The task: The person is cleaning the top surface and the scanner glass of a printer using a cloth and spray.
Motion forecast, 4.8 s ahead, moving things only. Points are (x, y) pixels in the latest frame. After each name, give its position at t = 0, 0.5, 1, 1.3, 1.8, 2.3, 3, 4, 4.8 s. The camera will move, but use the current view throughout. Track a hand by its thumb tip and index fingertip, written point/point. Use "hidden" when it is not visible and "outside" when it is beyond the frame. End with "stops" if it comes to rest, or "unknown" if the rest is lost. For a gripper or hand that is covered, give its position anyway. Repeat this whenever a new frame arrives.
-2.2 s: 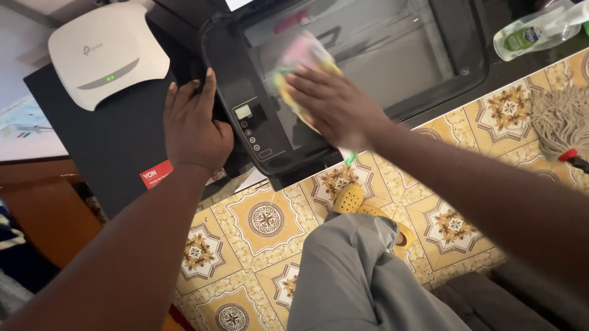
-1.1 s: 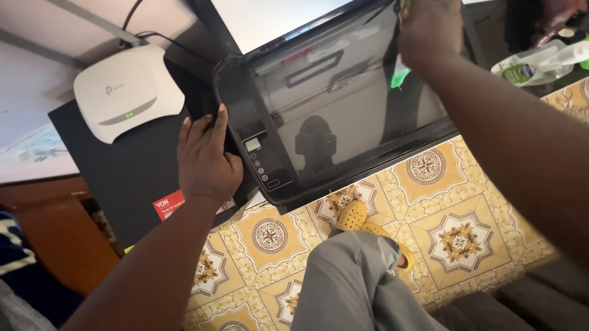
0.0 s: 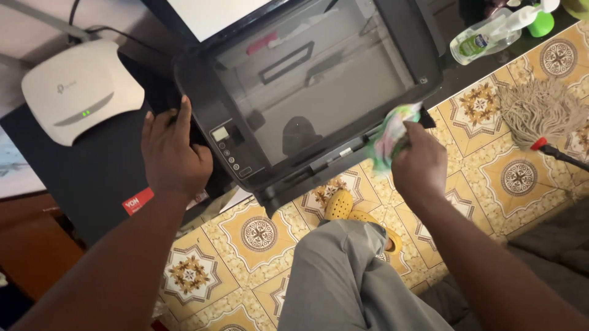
green and pink patterned cloth: (391, 133) (441, 77) (348, 14) (332, 43) (357, 30) (346, 41) (315, 34) outside outside
right hand: (410, 146)/(409, 122) (484, 59)/(478, 49) (351, 16)/outside (329, 58)/(330, 52) (353, 49)/(376, 5) (337, 57)/(367, 22) (311, 51)/(336, 12) outside (341, 17)/outside

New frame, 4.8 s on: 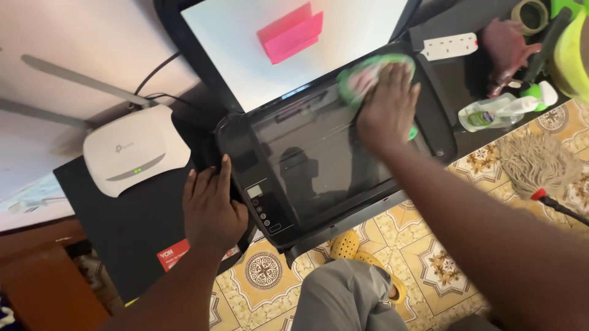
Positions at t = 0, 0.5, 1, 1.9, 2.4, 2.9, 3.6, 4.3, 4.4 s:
green and pink patterned cloth: (373, 79) (362, 90) (377, 105) (390, 128) (369, 80) (406, 156) (402, 107) (333, 133) (387, 87)
right hand: (374, 95)/(389, 63) (378, 96)/(369, 78) (393, 115)/(396, 101) (407, 139)/(407, 121) (384, 79)/(383, 65) (417, 172)/(426, 162) (411, 124)/(412, 132) (357, 145)/(359, 137) (400, 100)/(405, 91)

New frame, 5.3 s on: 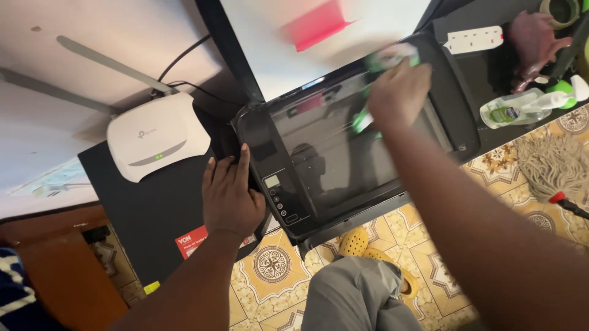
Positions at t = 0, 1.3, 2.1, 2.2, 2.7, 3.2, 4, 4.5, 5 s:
green and pink patterned cloth: (388, 66) (365, 73) (338, 191) (323, 142) (299, 165) (358, 192) (324, 189) (383, 196) (394, 148)
right hand: (395, 67)/(397, 69) (374, 89)/(368, 87) (346, 183)/(329, 185) (342, 139)/(329, 128) (310, 194)/(298, 169) (385, 186)/(366, 183) (333, 235)/(331, 218) (400, 186)/(398, 186) (398, 166)/(393, 156)

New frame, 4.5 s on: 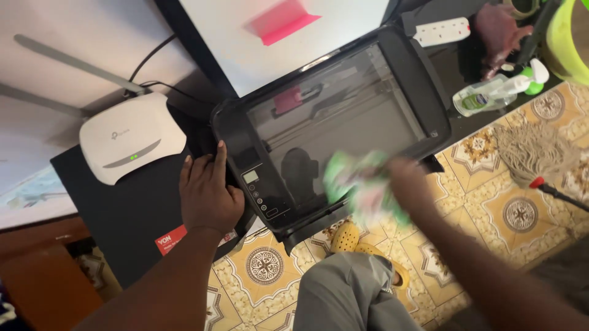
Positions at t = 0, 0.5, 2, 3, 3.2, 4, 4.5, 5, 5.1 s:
green and pink patterned cloth: (364, 187) (369, 137) (363, 78) (369, 116) (384, 59) (367, 116) stops
printer scanner lid with white backing: (281, 33) (281, 33) (281, 33) (281, 33) (281, 33) (281, 33) (320, 45) (277, 36) (270, 34)
right hand: (379, 176)/(378, 176) (374, 155)/(369, 146) (363, 76)/(390, 46) (400, 128)/(392, 115) (389, 64)/(396, 43) (400, 104)/(423, 69) (374, 27)/outside unknown

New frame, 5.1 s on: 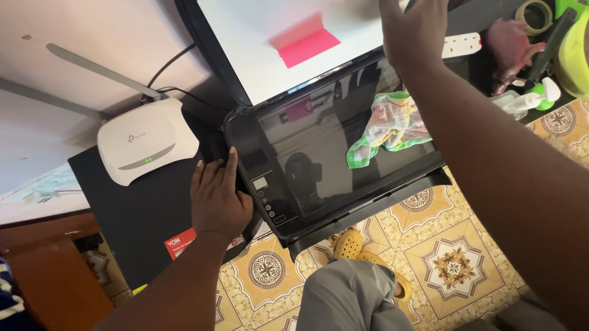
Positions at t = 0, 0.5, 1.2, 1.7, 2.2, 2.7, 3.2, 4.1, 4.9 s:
green and pink patterned cloth: (388, 129) (399, 134) (399, 69) (280, 135) (221, 129) (268, 100) (242, 152) (242, 123) (240, 142)
left hand: (238, 191)/(231, 148) (237, 188)/(233, 145) (233, 189)/(227, 145) (237, 181)/(222, 142) (232, 180)/(217, 147) (236, 183)/(217, 145) (235, 183)/(218, 143) (239, 184)/(223, 144) (244, 187)/(231, 145)
right hand: outside (374, 133)/(395, 103) (402, 70)/(420, 44) (295, 159)/(280, 133) (243, 162)/(221, 132) (282, 131)/(276, 97) (281, 162)/(265, 147) (265, 151)/(251, 121) (257, 179)/(237, 148)

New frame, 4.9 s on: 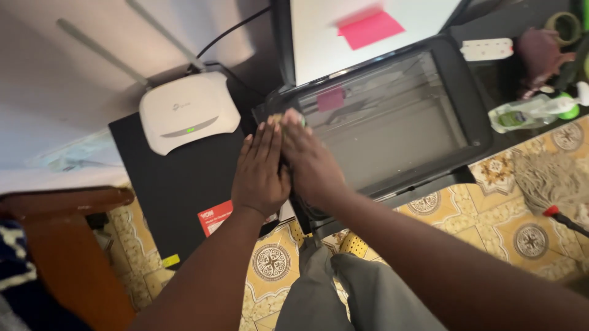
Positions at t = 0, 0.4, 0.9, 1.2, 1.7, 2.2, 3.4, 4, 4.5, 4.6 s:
green and pink patterned cloth: (289, 120) (337, 195) (349, 177) (396, 157) (346, 133) (407, 118) (444, 32) (456, 111) (482, 105) (465, 63)
left hand: (284, 166)/(274, 125) (292, 166)/(279, 132) (324, 180)/(291, 137) (332, 170)/(300, 136) (337, 151)/(321, 122) (348, 149)/(337, 121) (409, 122)/(392, 93) (436, 125)/(420, 92) (444, 122)/(430, 90) (443, 121)/(426, 89)
right hand: (296, 159)/(279, 128) (367, 219)/(333, 201) (363, 209)/(338, 186) (401, 186)/(380, 170) (353, 174)/(335, 147) (410, 150)/(395, 124) (450, 57)/(445, 31) (461, 124)/(459, 119) (481, 114)/(491, 117) (465, 78)/(477, 69)

